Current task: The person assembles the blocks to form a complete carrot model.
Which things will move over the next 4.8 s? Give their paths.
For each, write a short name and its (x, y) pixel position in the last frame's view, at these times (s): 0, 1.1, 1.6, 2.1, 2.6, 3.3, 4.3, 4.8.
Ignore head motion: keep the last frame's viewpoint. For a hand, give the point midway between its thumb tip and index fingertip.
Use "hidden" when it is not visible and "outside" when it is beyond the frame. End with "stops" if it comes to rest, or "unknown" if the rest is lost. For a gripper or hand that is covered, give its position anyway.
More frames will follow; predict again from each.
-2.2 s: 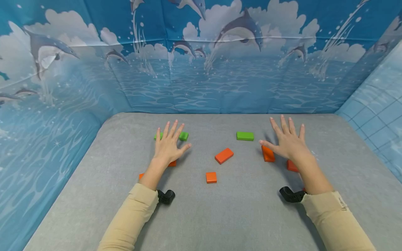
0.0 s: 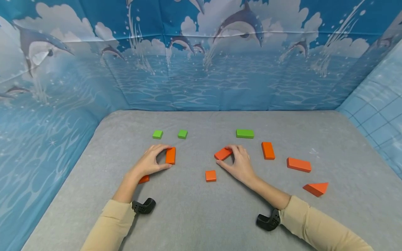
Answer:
orange rectangular block: (171, 155) (179, 153) (207, 153) (214, 154) stops
orange rectangular block: (268, 151) (268, 151) (268, 151) (268, 151) (268, 151) (268, 151) (241, 151) (234, 154)
left hand: (178, 156) (186, 153) (214, 153) (222, 155) stops
right hand: (228, 155) (231, 157) (231, 156) (230, 156) (230, 156) (273, 145) (249, 151) (240, 154)

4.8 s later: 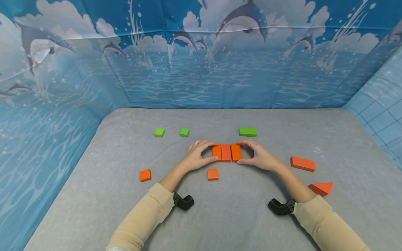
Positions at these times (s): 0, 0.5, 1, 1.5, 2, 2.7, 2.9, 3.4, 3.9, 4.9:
small orange square block: (213, 174) (213, 174) (213, 174) (213, 175) (214, 174) (221, 179) (222, 179) (232, 168) stops
right hand: (243, 153) (242, 154) (234, 157) (221, 176) (222, 175) (226, 179) (228, 178) (239, 169) (239, 169) (240, 161)

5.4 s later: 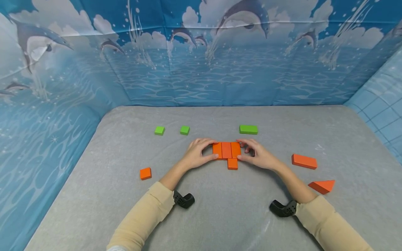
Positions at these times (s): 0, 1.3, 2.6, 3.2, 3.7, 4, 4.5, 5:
small orange square block: (146, 174) (145, 173) (150, 170) (183, 159) (218, 164) (221, 165) stops
left hand: (224, 149) (154, 171) (156, 172) (189, 161) (224, 165) (227, 165) stops

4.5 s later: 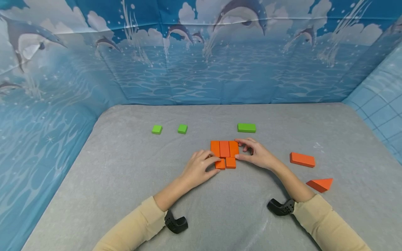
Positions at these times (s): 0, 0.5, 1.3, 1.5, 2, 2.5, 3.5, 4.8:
orange rectangular block: (302, 160) (302, 160) (302, 160) (302, 160) (302, 160) (302, 160) (302, 159) (229, 174)
left hand: (227, 165) (227, 164) (224, 157) (220, 150) (220, 149) stops
right hand: (242, 148) (242, 148) (241, 148) (241, 148) (243, 146) (283, 143) (315, 160) (240, 175)

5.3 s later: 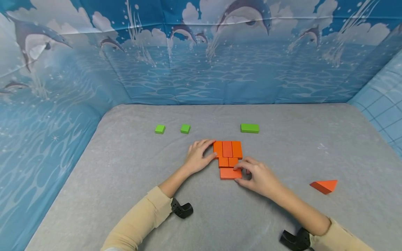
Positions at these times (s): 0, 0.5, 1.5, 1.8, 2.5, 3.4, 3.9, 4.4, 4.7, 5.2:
orange triangular block: (325, 186) (325, 186) (325, 186) (325, 186) (324, 186) (258, 176) (233, 179) (229, 179) stops
right hand: (241, 175) (239, 175) (269, 163) (304, 173) (331, 187) (265, 179) (239, 182) (235, 182) stops

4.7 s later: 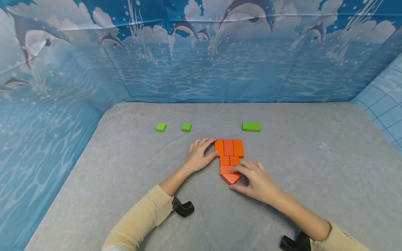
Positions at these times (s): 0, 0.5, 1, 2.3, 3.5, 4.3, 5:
green rectangular block: (251, 127) (251, 127) (251, 127) (235, 128) (227, 135) stops
right hand: (236, 181) (236, 181) (253, 146) (247, 128) (238, 135) (239, 133) (244, 147)

